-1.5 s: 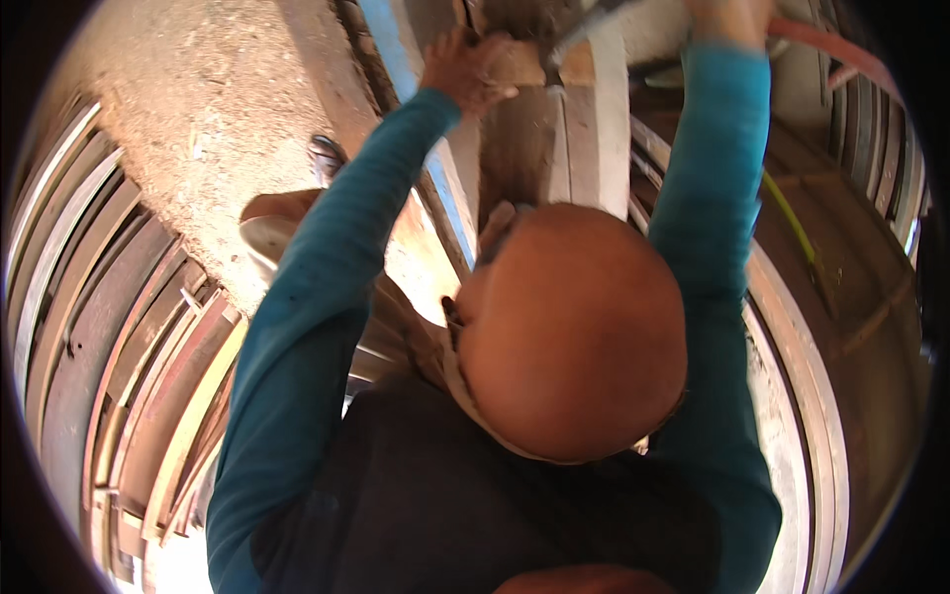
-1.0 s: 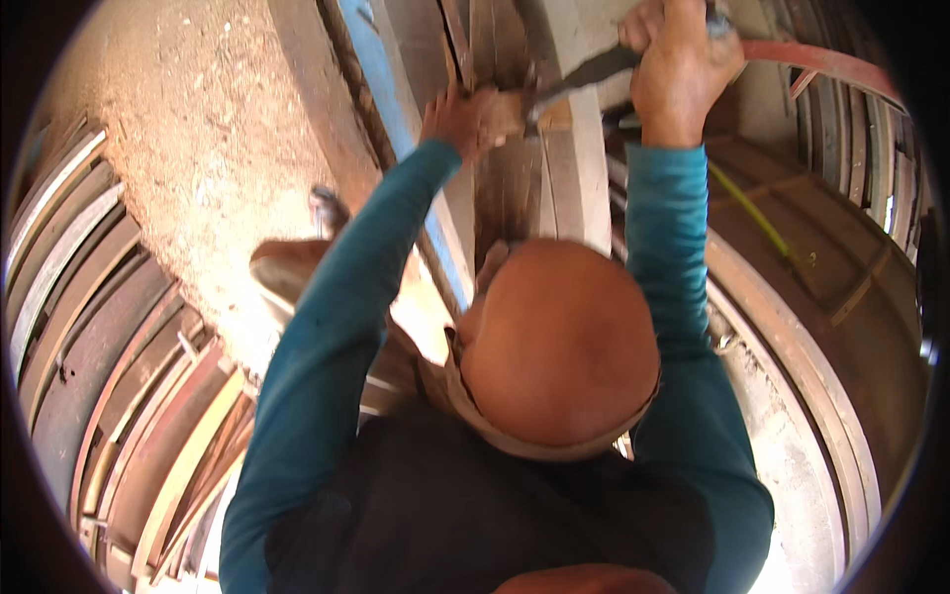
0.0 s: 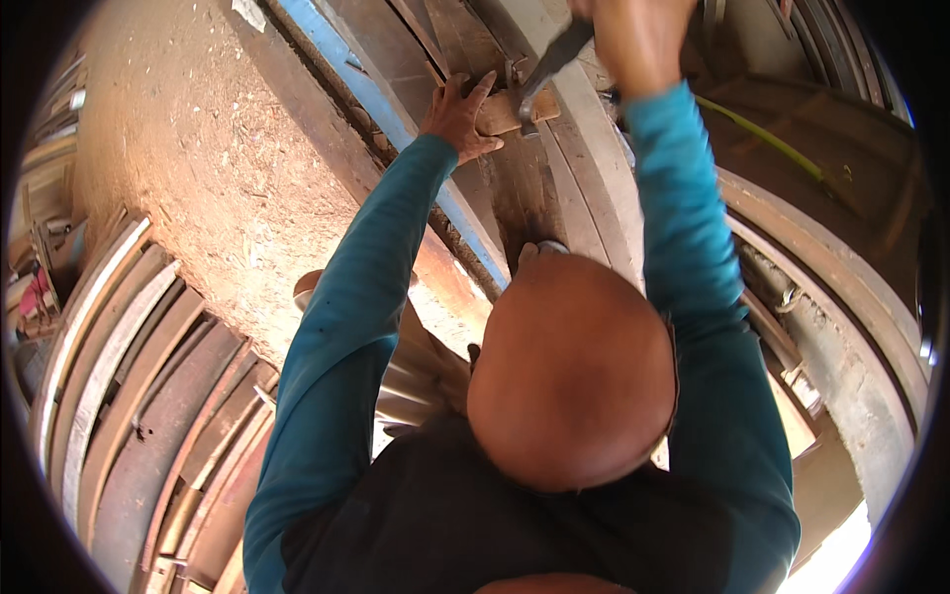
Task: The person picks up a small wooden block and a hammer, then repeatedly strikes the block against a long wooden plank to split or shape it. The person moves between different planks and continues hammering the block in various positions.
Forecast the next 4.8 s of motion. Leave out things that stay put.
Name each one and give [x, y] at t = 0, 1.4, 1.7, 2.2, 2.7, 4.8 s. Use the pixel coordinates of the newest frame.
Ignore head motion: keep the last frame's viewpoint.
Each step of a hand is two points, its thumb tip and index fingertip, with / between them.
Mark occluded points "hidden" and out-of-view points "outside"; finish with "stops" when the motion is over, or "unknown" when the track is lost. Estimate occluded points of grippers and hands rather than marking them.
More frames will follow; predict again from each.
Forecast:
small wooden block: [508, 110] [517, 144] [507, 152] [484, 131] [346, 185] [266, 522]
claw hammer: [555, 56] hidden hidden [594, 138] [354, 137] [314, 519]
left hand: [498, 145]/[493, 78] [496, 172]/[508, 114] [510, 196]/[514, 131] [496, 189]/[473, 107] [365, 207]/[365, 171] [267, 539]/[277, 503]
right hand: outside [671, 101]/[667, 129] [649, 58]/[621, 91] [685, 107]/[644, 128] [601, 307]/[608, 301] [454, 482]/[435, 469]

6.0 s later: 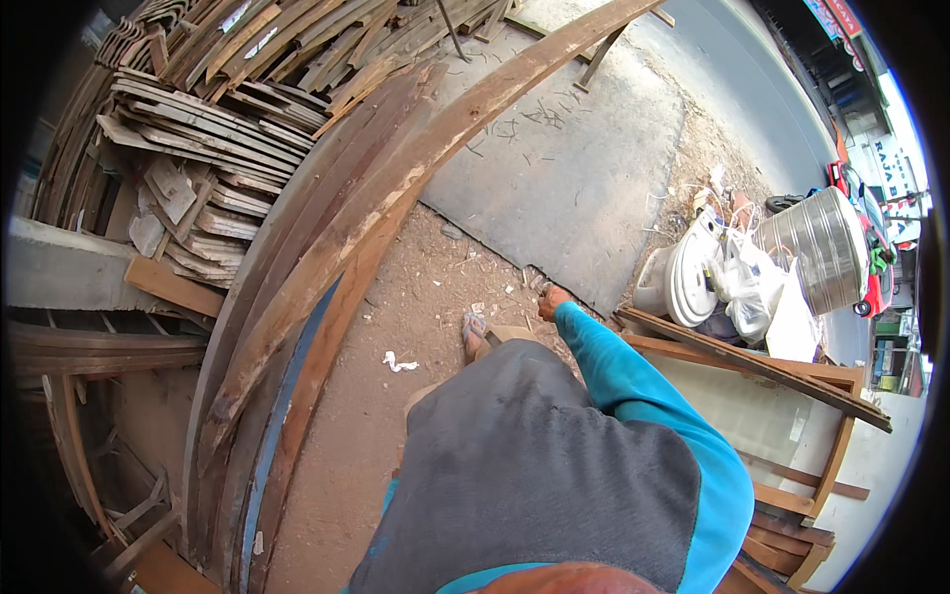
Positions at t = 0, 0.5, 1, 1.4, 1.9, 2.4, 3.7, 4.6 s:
small wooden block: hidden [377, 288] [471, 108] [573, 85] [619, 72] [596, 50] [596, 59] [594, 41]
claw hammer: hidden [393, 249] [505, 83] [596, 69] [642, 59] [619, 39] [622, 48] hidden
long wooden plank: [408, 166] [408, 166] [408, 166] [408, 166] [408, 166] [408, 166] [555, 125] [506, 126]
left hand: [411, 437]/[396, 441] [393, 284]/[375, 289] [486, 116]/[468, 108] [583, 95]/[567, 76] [610, 57]/[588, 51] [527, 39]/[513, 47] [565, 66]/[545, 75] [555, 68]/[537, 54]
right hand: [541, 306]/[544, 304] [555, 143]/[571, 142] [506, 105]/[501, 123] [576, 73]/[563, 76] [632, 61]/[621, 62] [604, 41]/[596, 44] [606, 47]/[599, 54] [598, 17]/[591, 23]

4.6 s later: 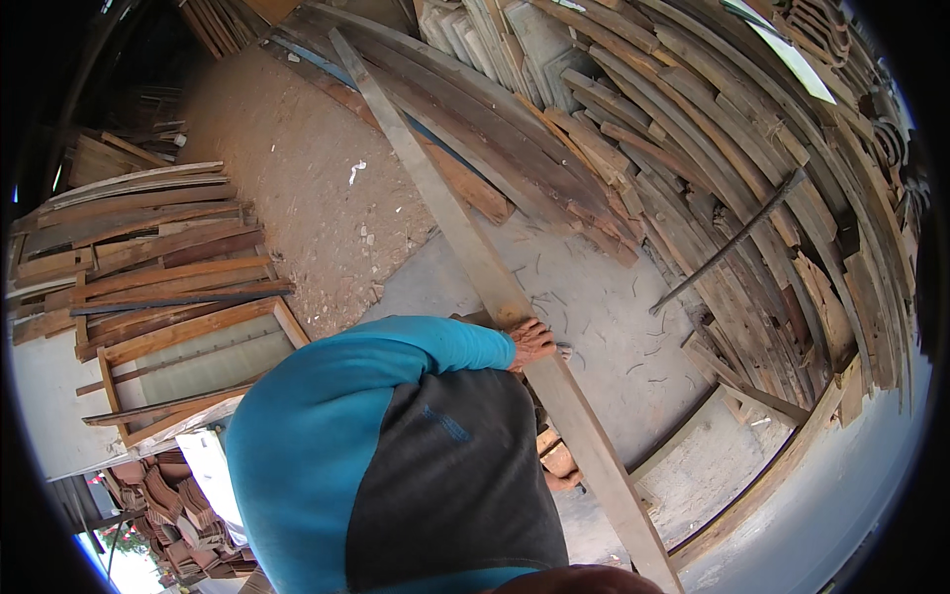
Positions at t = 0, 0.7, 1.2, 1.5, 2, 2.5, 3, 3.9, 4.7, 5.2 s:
small wooden block: [554, 451] [530, 417] [473, 373] [422, 299] [343, 171] [277, 148] [269, 109] [265, 119] [339, 29] [344, 33]
claw hammer: hidden [568, 473] [512, 401] [464, 285] [373, 129] [338, 88] [366, 86] [300, 3] [304, 3] [331, 13]
long wooden plank: [508, 304] [509, 269] [384, 68] stops
left hand: [520, 365]/[549, 348] [506, 365]/[523, 327] [441, 381]/[458, 348] [398, 327]/[414, 288] [338, 204]/[337, 180] [284, 155]/[279, 161] [271, 117]/[262, 123] [269, 118]/[265, 131] [332, 40]/[333, 36] [337, 44]/[337, 40]
right hand: [594, 480]/[598, 470] [561, 434]/[566, 427] [501, 372]/[494, 361] [431, 284]/[433, 281] [332, 151]/[358, 153] [326, 92]/[341, 100] [352, 89]/[368, 95] outside outside outside

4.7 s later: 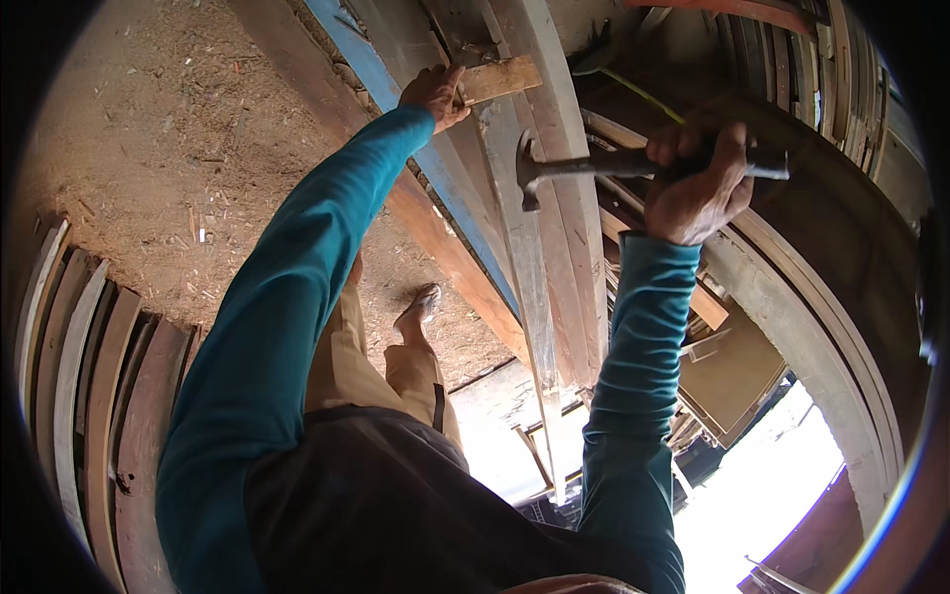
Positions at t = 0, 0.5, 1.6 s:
claw hammer: [616, 163] [534, 25] [529, 27]
right hand: [737, 127]/[709, 135] outside outside

